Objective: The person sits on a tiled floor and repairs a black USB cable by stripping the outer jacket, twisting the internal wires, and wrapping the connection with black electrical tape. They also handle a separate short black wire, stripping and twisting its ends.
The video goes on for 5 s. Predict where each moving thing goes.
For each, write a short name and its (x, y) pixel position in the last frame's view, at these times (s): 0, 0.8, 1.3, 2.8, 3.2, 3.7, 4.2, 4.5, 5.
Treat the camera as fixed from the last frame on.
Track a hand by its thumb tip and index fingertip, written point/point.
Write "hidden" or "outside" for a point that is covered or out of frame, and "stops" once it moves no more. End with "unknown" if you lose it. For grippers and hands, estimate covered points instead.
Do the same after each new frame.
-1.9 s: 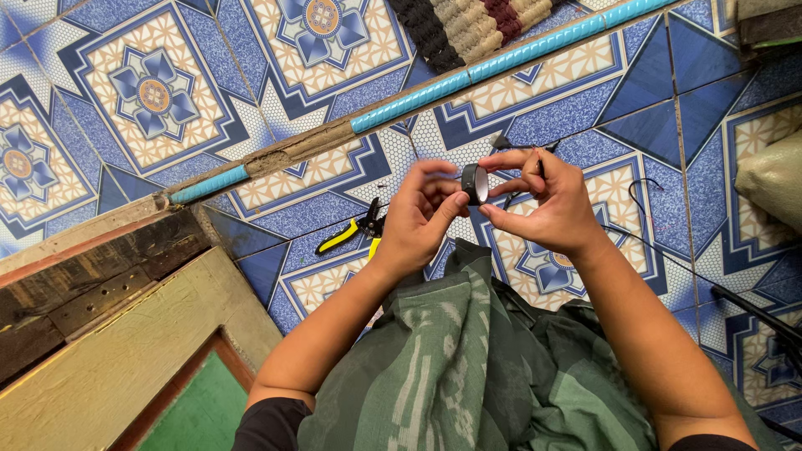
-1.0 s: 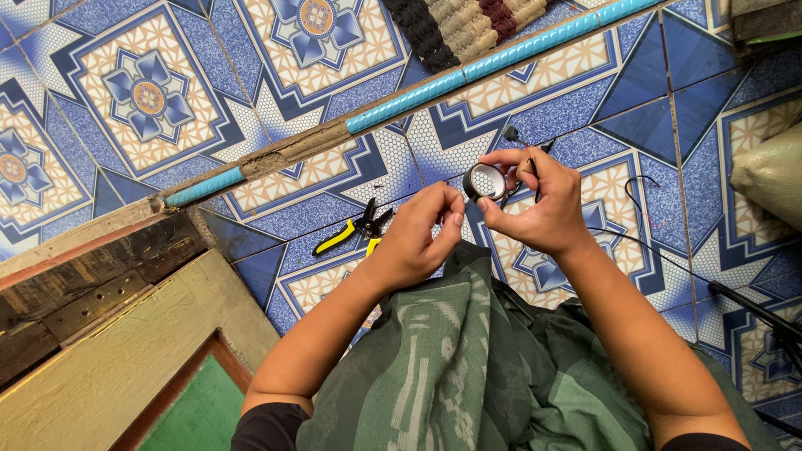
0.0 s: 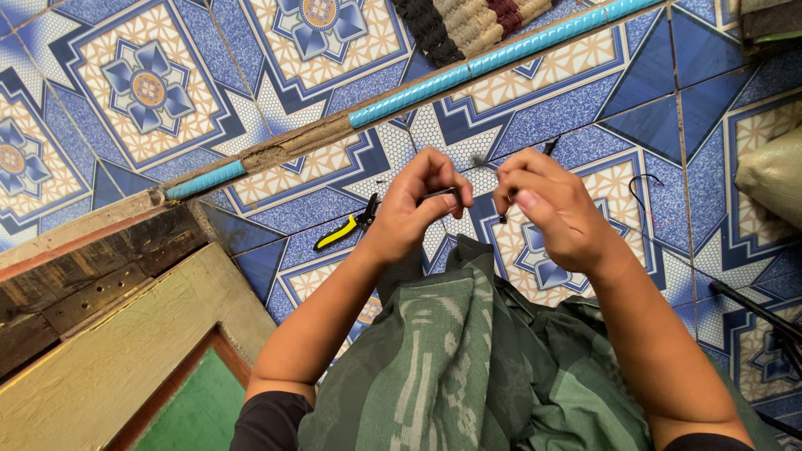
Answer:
black electrical tape roll: (437, 195) (467, 209) (469, 190) (469, 178) (471, 181) (474, 182) (468, 185) (440, 200) (441, 207)
black USB cable: (508, 200) (486, 193) (477, 199) (495, 198) (489, 196) (485, 199) (485, 196) (482, 193) (477, 195)
left hand: (454, 200)/(445, 186) (462, 206)/(467, 211) (465, 190)/(478, 188) (463, 182)/(478, 179) (465, 185)/(480, 180) (467, 186)/(481, 181) (467, 187)/(480, 185) (466, 200)/(468, 185) (472, 202)/(475, 201)
right hand: (523, 197)/(506, 206) (497, 209)/(487, 205) (489, 204)/(487, 187) (514, 190)/(505, 192) (510, 201)/(500, 186) (502, 215)/(493, 209) (501, 202)/(492, 195) (503, 201)/(491, 188) (496, 208)/(487, 189)

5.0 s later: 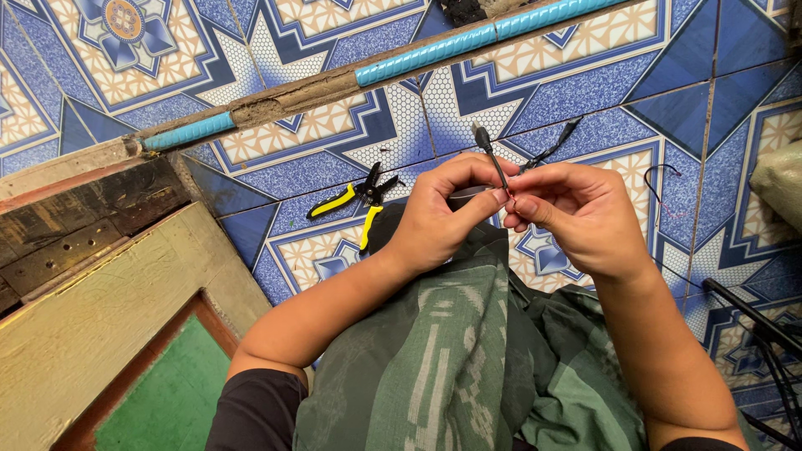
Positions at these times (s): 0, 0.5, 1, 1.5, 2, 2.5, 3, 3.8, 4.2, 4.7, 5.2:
black electrical tape roll: (466, 198) (463, 198) (466, 196) (465, 200) (481, 196) (475, 197) (488, 185) (492, 185) (486, 219) stops
black USB cable: (506, 188) (507, 191) (508, 192) (505, 189) (518, 187) (520, 190) (522, 190) (515, 199) (515, 187) (509, 194) (509, 194)
left hand: (502, 196)/(504, 195) (499, 202)/(502, 200) (499, 202)/(503, 197) (501, 202)/(495, 194) (499, 201)/(505, 187) (508, 195)/(514, 187) (498, 193)/(506, 152) (501, 189)/(509, 181) (501, 196)/(508, 183) (498, 204)/(504, 190) (496, 202)/(504, 191)
right hand: (524, 204)/(516, 182) (519, 203)/(517, 185) (520, 203)/(521, 184) (513, 193)/(514, 182) (528, 187)/(519, 184) (529, 192)/(525, 195) (535, 182)/(520, 192) (527, 205)/(522, 174) (517, 195)/(535, 181) (515, 196)/(525, 184) (516, 198)/(521, 184)

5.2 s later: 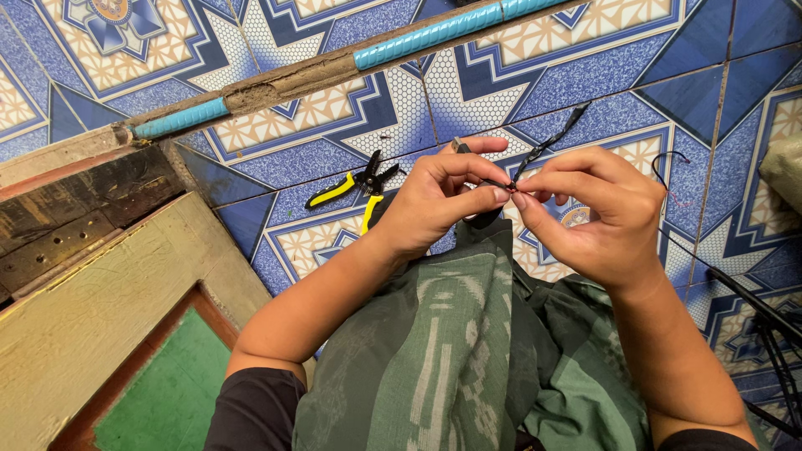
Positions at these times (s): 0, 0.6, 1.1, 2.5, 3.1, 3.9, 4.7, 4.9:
black electrical tape roll: (484, 213) (484, 208) (485, 195) (498, 202) (483, 196) (490, 200) (489, 209) (486, 212)
black USB cable: (513, 187) (516, 184) (512, 175) (529, 193) (523, 186) (524, 193) (509, 185) (511, 186)
left hand: (498, 195)/(507, 183) (504, 198)/(508, 183) (499, 184)/(507, 173) (518, 201)/(519, 199) (511, 198)/(508, 193) (510, 202)/(518, 193) (484, 186)/(503, 182) (495, 181)/(508, 184)
right hand: (520, 191)/(526, 176) (521, 190)/(532, 177) (520, 192)/(530, 179) (556, 189)/(549, 195) (533, 191)/(533, 173) (542, 193)/(534, 193) (525, 186)/(516, 189) (527, 192)/(511, 185)

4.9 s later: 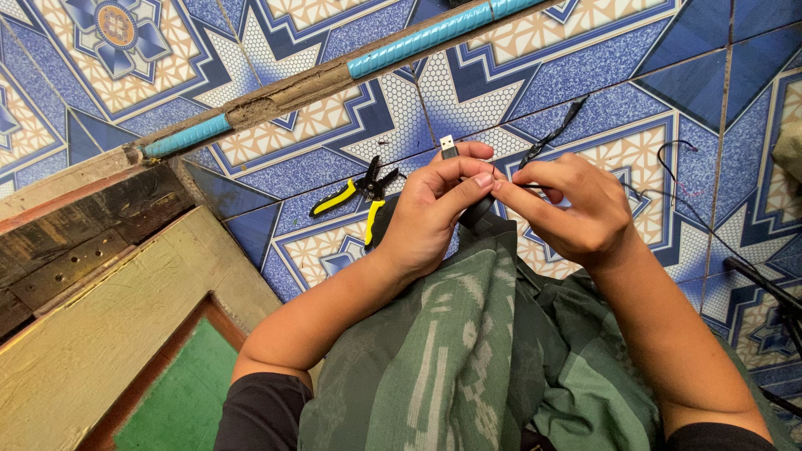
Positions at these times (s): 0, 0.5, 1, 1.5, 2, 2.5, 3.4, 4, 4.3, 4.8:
black electrical tape roll: (476, 210) (487, 188) (495, 170) (520, 207) (580, 240) (645, 254) (645, 277) (633, 270) (632, 269) (629, 284)
black USB cable: (499, 183) (502, 175) (515, 179) (520, 194) (582, 233) (634, 262) (645, 260) (638, 256) (635, 254) (631, 260)
left hand: (483, 179)/(497, 181) (492, 175)/(496, 170) (498, 179)/(503, 165) (514, 208)/(519, 179) (580, 247)/(582, 234) (630, 270)/(638, 263) (649, 279)/(664, 260) (643, 273)/(658, 269) (637, 271)/(649, 267) (639, 290)/(682, 301)
right hand: (516, 188)/(496, 182) (514, 177)/(512, 173) (507, 187)/(518, 169) (533, 196)/(529, 193) (587, 250)/(577, 234) (628, 269)/(645, 255) (634, 268)/(624, 258) (617, 264)/(605, 253) (618, 260)/(608, 248) (594, 267)/(592, 248)

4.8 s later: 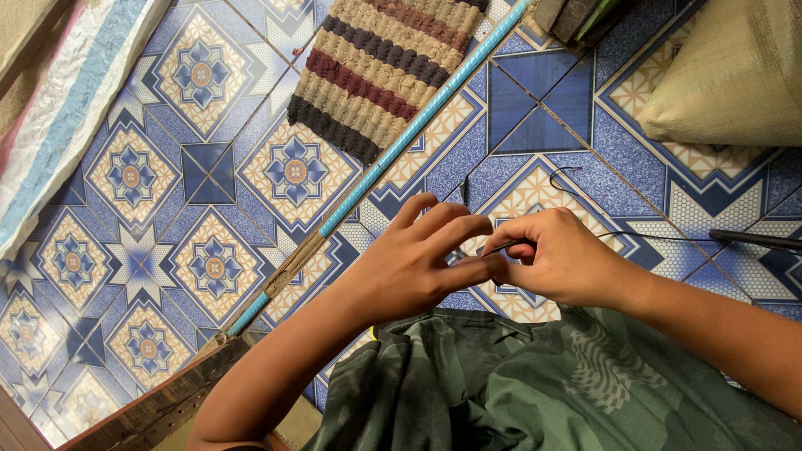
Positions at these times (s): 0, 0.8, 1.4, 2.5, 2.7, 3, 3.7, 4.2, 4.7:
black electrical tape roll: (499, 271) (496, 272) (491, 259) (489, 237) (486, 232) (486, 231) (493, 225) (488, 234) (484, 234)
left hand: (472, 269)/(501, 262) (469, 274)/(480, 256) (449, 269)/(462, 242) (473, 249)/(476, 237) (476, 244)/(476, 232) (475, 238)/(474, 240) (475, 235)/(474, 250) (477, 240)/(478, 255) (472, 248)/(475, 242)
right hand: (485, 271)/(490, 258) (489, 272)/(484, 265) (492, 255)/(485, 256) (490, 257)/(490, 245) (490, 258)/(489, 242) (489, 255)/(492, 240) (490, 252)/(490, 238) (488, 256)/(489, 241) (496, 259)/(498, 250)

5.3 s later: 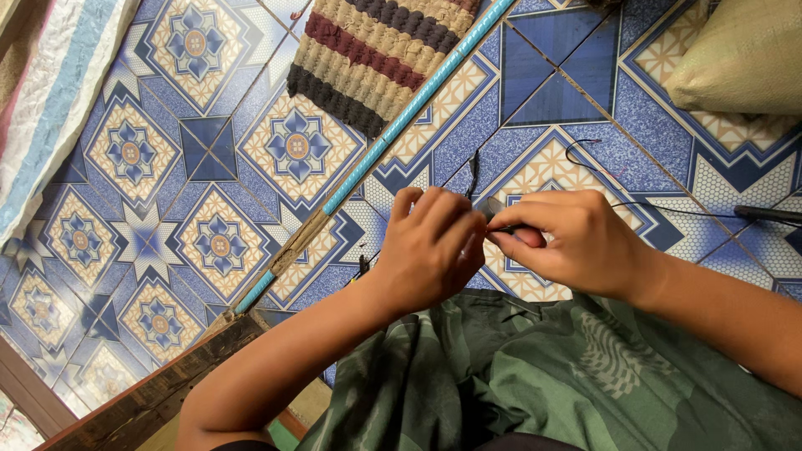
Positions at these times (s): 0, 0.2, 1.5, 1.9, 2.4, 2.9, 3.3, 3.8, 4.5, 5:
black electrical tape roll: (489, 210) (498, 209) (489, 233) (492, 228) (491, 235) (483, 234) (482, 235) (478, 223) (479, 221) (487, 240)
black USB cable: (490, 229) (480, 228) (482, 232) (484, 238) (482, 239) (481, 241) (481, 240) (483, 236) (475, 236) (504, 234)
left hand: (478, 233)/(477, 222) (478, 228)/(477, 239) (474, 231)/(470, 245) (472, 239)/(470, 248) (467, 240)/(464, 218) (470, 240)/(472, 234) (473, 240)/(474, 233) (472, 246)/(475, 232) (472, 245)/(464, 242) (468, 245)/(470, 260)
right hand: (497, 242)/(496, 226) (503, 244)/(493, 226) (494, 250)/(486, 222) (490, 250)/(485, 234) (494, 243)/(492, 231) (492, 246)/(488, 239) (493, 247)/(489, 233) (488, 250)/(487, 231) (487, 252)/(487, 237) (485, 256)/(477, 229)

